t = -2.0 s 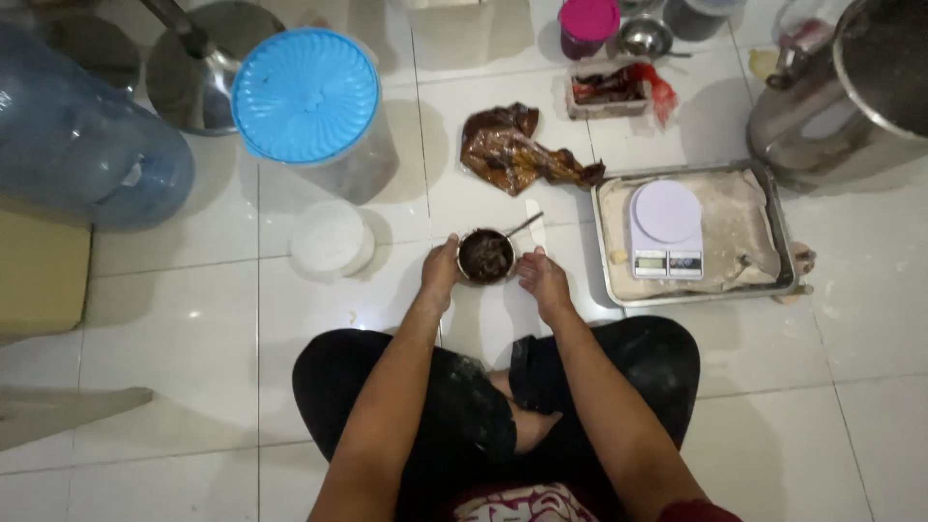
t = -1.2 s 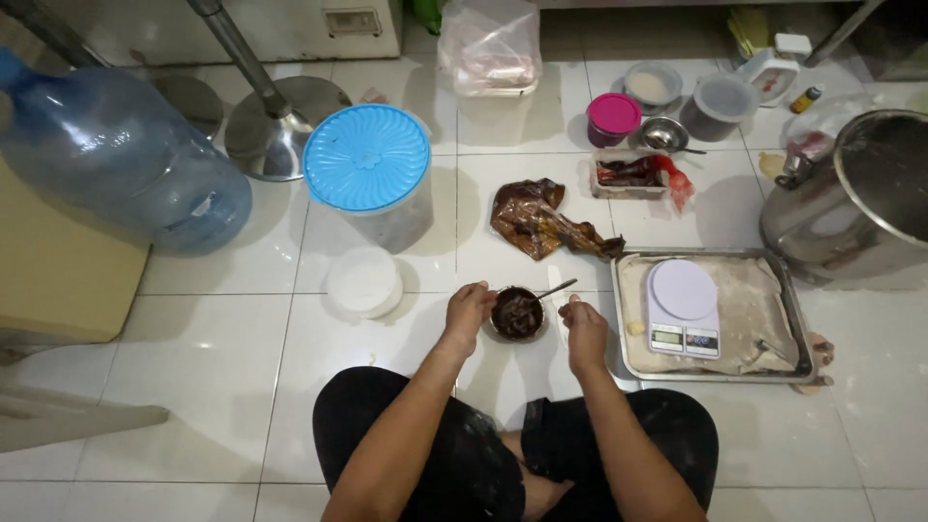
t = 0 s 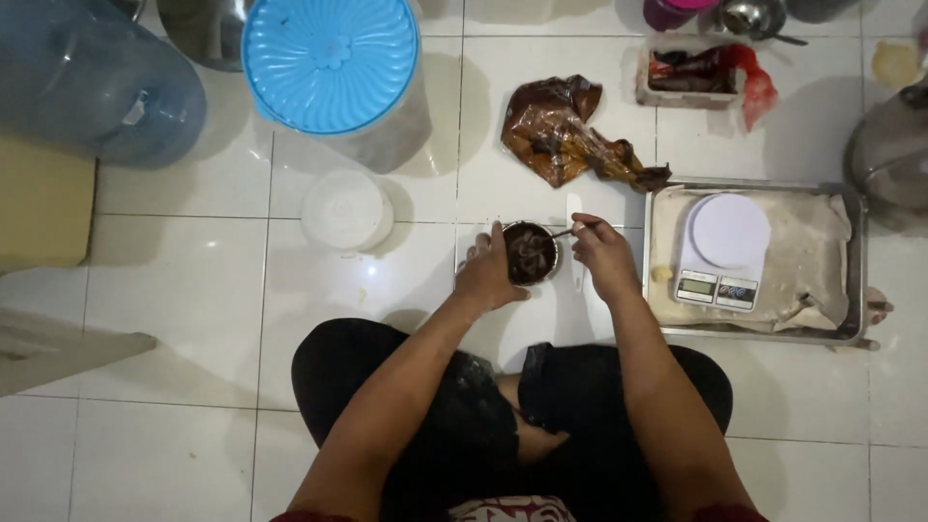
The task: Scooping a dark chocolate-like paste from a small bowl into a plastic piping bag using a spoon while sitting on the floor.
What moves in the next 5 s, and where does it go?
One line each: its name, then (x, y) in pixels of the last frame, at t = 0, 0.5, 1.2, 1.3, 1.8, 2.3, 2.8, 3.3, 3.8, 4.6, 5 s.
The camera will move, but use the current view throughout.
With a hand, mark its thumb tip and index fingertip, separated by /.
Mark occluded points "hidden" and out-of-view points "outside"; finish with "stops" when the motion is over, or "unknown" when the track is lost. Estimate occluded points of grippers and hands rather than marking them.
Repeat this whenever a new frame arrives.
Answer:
metal spoon: (561, 233) (547, 236) (528, 252) (527, 251) (533, 253) (521, 261) (548, 250) (570, 253) stops
chocolate-stained plastic piping bag: (571, 139) (571, 139) (571, 139) (571, 139) (571, 139) (571, 139) (571, 139) (571, 139) (552, 129) (518, 171) (534, 350)
left hand: (526, 295)/(492, 226) (531, 285)/(505, 213) (526, 283)/(502, 210) (527, 282)/(501, 210) (528, 287)/(499, 214) (528, 288)/(498, 212) (532, 287)/(502, 213) (529, 284)/(504, 212) (527, 239)/(480, 189) (563, 254)/(536, 184) (576, 341)/(569, 249)
right hand: (577, 226)/(575, 221) (558, 238)/(550, 236) (548, 260)/(540, 255) (551, 257)/(543, 252) (553, 254)/(545, 249) (559, 254)/(549, 252) (577, 246)/(571, 241) (623, 198)/(616, 198) (629, 139)/(609, 153) (628, 151)/(625, 156) (584, 301)/(584, 327)

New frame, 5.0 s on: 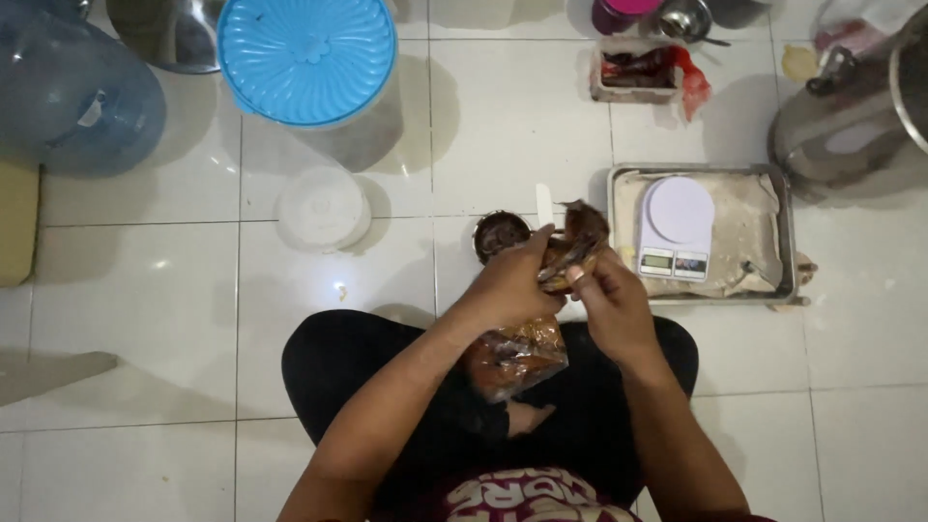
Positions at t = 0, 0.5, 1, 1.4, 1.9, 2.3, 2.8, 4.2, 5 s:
chocolate-stained plastic piping bag: (536, 307) (542, 318) (549, 326) (555, 316) (561, 328) (562, 341) (551, 346) (538, 355) (542, 352)
left hand: (562, 310)/(549, 227) (542, 312)/(556, 299) (550, 324)/(553, 311) (579, 323)/(582, 295) (601, 336)/(590, 306) (592, 358)/(584, 333) (584, 353)/(578, 355) (575, 330)/(574, 341) (579, 327)/(578, 331)
right hand: (569, 271)/(568, 296) (567, 310)/(571, 271) (579, 313)/(586, 275) (591, 303)/(601, 289) (604, 318)/(580, 265) (557, 364)/(531, 316) (532, 337)/(538, 306) (508, 304)/(518, 297) (514, 283)/(534, 296)

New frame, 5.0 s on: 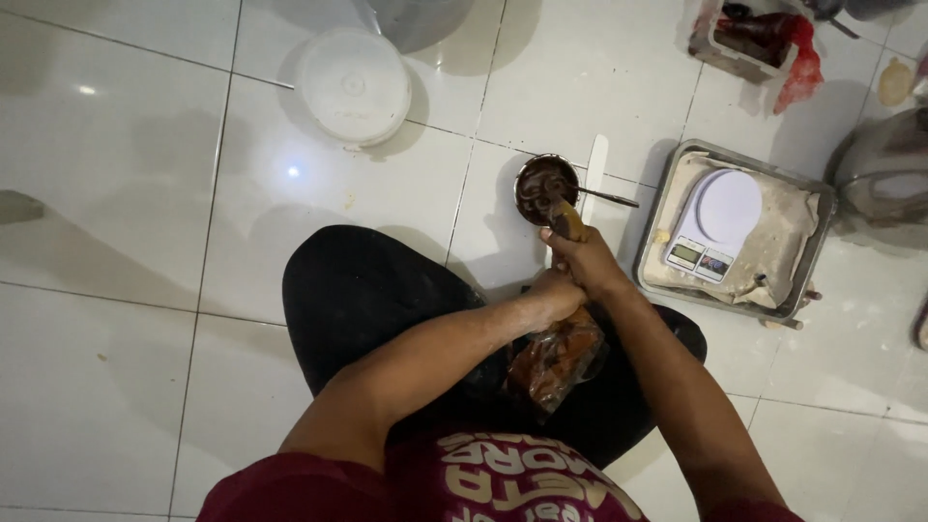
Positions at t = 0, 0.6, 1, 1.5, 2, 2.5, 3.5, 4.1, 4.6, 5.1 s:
chocolate-stained plastic piping bag: (564, 319) (570, 314) (572, 314) (574, 312) (576, 308) stops
left hand: (586, 296)/(580, 298) (594, 299)/(587, 299) (599, 300)/(589, 300) (602, 295)/(588, 292) (606, 292)/(591, 286) (609, 292)/(597, 286) stops
right hand: (543, 234)/(557, 253) (552, 245)/(562, 239) (546, 235)/(568, 239) (556, 217)/(573, 242) (555, 193)/(570, 231) (555, 195)/(570, 228) (559, 199)/(574, 230) (574, 197)/(572, 233) (583, 194)/(580, 227) (582, 196)/(582, 225)

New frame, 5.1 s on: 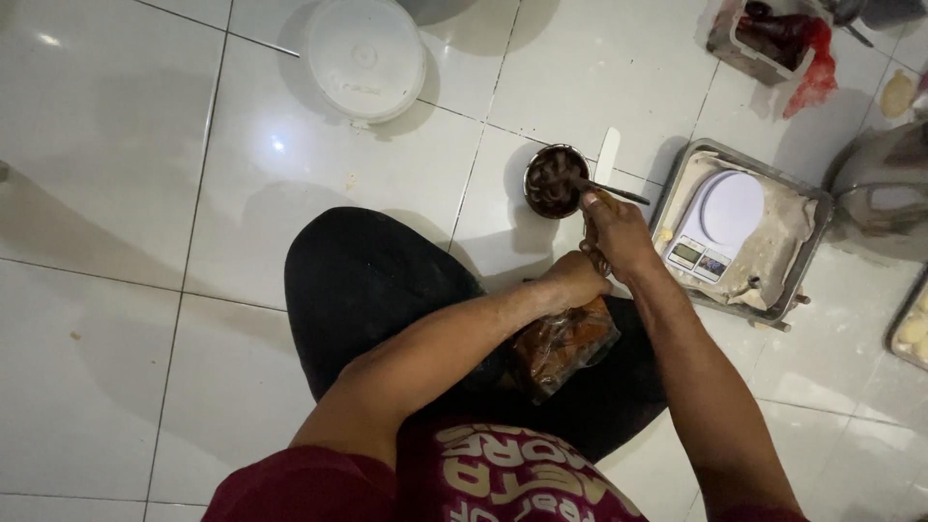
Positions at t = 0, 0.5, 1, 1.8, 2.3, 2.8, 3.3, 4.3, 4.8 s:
metal spoon: (621, 193) (621, 193) (621, 193) (621, 193) (621, 193) (621, 193) (621, 193) (608, 188) (600, 198)
chocolate-stained plastic piping bag: (581, 300) (583, 299) (601, 301) (597, 303) (597, 264) (544, 22) (531, 43) (530, 70) (530, 70)
left hand: (616, 290)/(597, 286) (618, 290)/(599, 286) (644, 287)/(626, 283) (628, 291)/(610, 284) (624, 272)/(619, 232) (593, 29)/outside (573, 72)/(582, 28) (525, 214)/(547, 123) (534, 208)/(550, 118)
right hand: (591, 190)/(587, 220) (596, 194)/(596, 220) (607, 192)/(610, 225) (604, 234)/(612, 220) (658, 243)/(675, 220) (699, 253)/(702, 238) (675, 268)/(674, 253) (603, 188)/(598, 178) (590, 207)/(582, 193)

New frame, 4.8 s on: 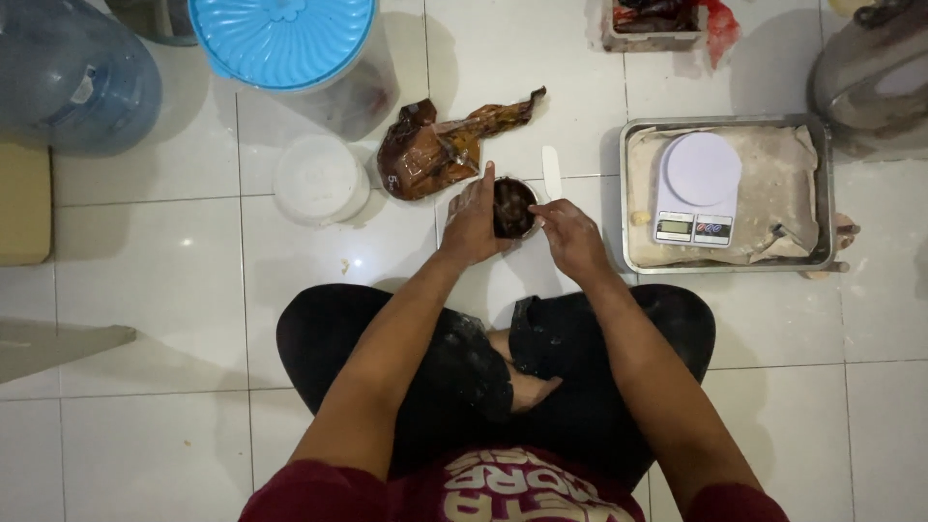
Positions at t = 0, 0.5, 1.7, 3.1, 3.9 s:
metal spoon: (529, 212) (542, 206) (534, 215) (531, 218) (553, 198)
right hand: (543, 221)/(534, 212) (567, 207)/(550, 205) (545, 213)/(539, 215) (540, 218)/(536, 222) (575, 230)/(585, 189)

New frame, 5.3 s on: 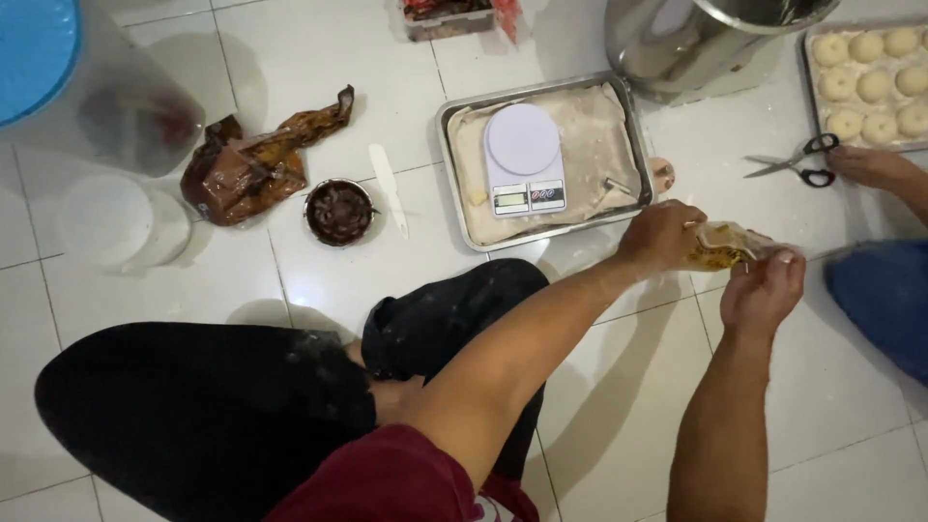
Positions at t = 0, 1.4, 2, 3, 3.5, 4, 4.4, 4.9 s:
yellow cooking oil pouch: (724, 246) (361, 262) (344, 244) (335, 237) (338, 231) (333, 228) (336, 225) (336, 222)
left hand: (690, 230)/(699, 222) (338, 250)/(378, 232) (364, 234)/(399, 232) (366, 228)/(406, 235) (367, 231)/(408, 230) (363, 229)/(402, 237) (378, 226)/(413, 234) (371, 225)/(408, 228)
right hand: (785, 251)/(779, 248) (471, 227)/(456, 218) (384, 210)/(369, 210) (370, 187)/(358, 186) (377, 181)/(363, 176) (379, 171)/(367, 168) (366, 167)/(355, 165) (374, 159)/(364, 159)

